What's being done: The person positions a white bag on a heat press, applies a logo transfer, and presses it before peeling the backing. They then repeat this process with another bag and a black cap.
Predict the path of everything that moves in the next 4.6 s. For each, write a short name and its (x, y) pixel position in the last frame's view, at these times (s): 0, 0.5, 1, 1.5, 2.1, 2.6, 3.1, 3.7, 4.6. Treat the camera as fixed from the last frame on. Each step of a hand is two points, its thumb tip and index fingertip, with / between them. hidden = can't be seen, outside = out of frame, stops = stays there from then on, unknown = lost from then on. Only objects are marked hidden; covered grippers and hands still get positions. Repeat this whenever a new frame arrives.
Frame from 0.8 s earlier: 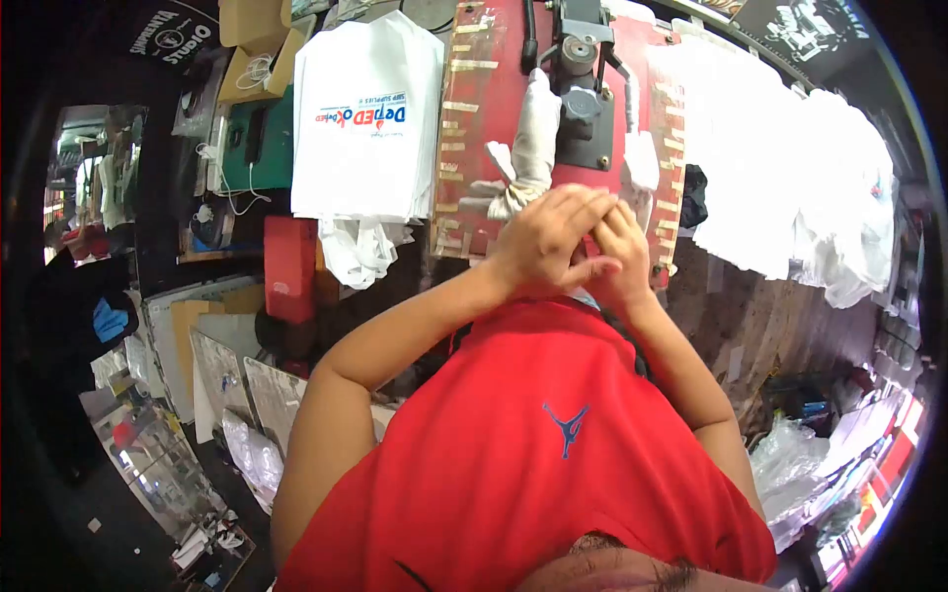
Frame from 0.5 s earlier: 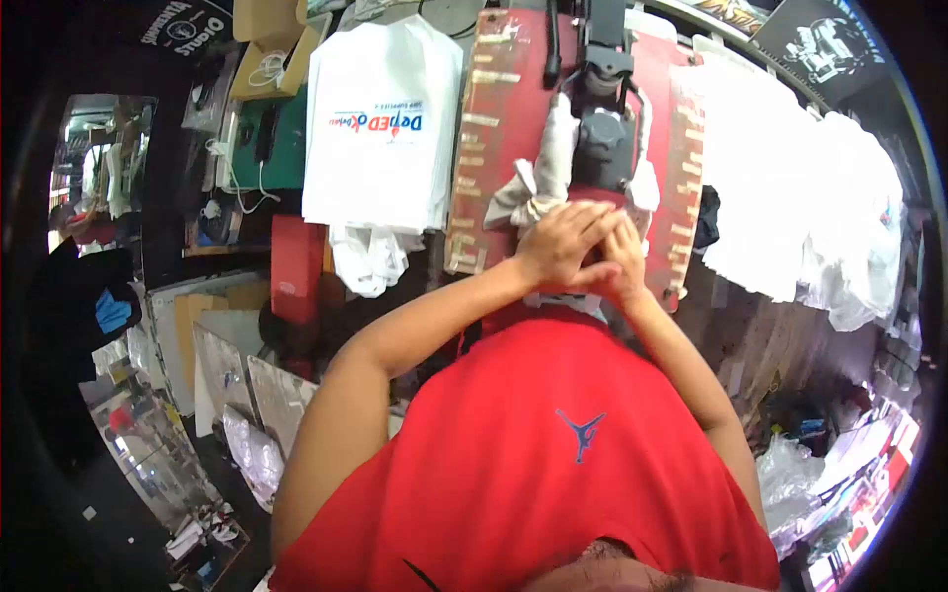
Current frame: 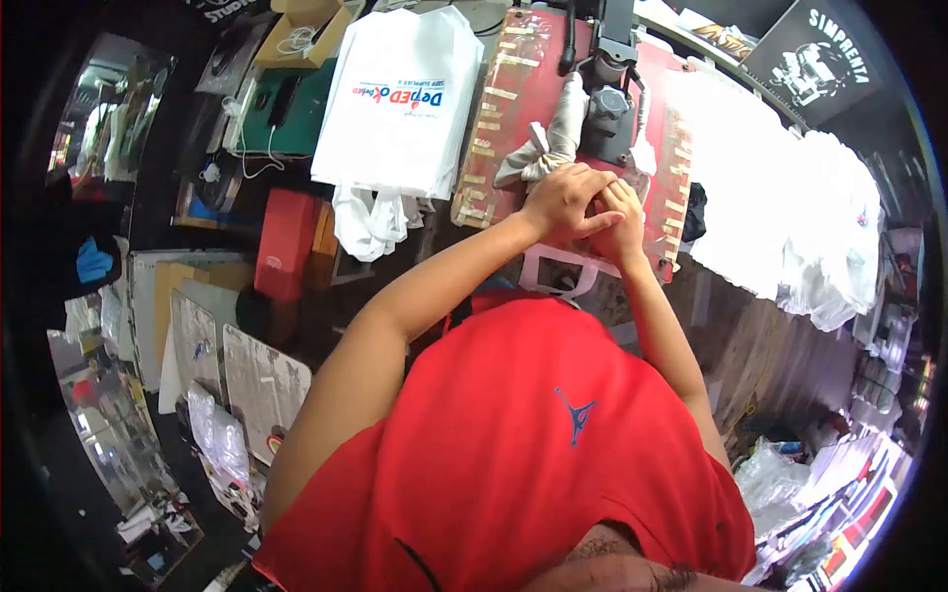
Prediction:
black cloth: (695, 212) (695, 212) (695, 212) (687, 208) (727, 228) (655, 233) (624, 217) (595, 206) (561, 213)
left hand: (619, 218)/(613, 175) (623, 216)/(618, 178) (628, 218)/(622, 181) (628, 205)/(620, 190) (625, 201)/(616, 196) (684, 248)/(685, 215) (616, 248)/(618, 218) (629, 206)/(627, 187) (616, 95)/(565, 74)
right hand: (591, 201)/(593, 186) (593, 203)/(595, 187) (591, 208)/(594, 188) (705, 230)/(710, 203) (739, 236)/(729, 228) (672, 251)/(659, 243) (637, 253)/(640, 184) (591, 200)/(600, 176) (569, 214)/(570, 178)

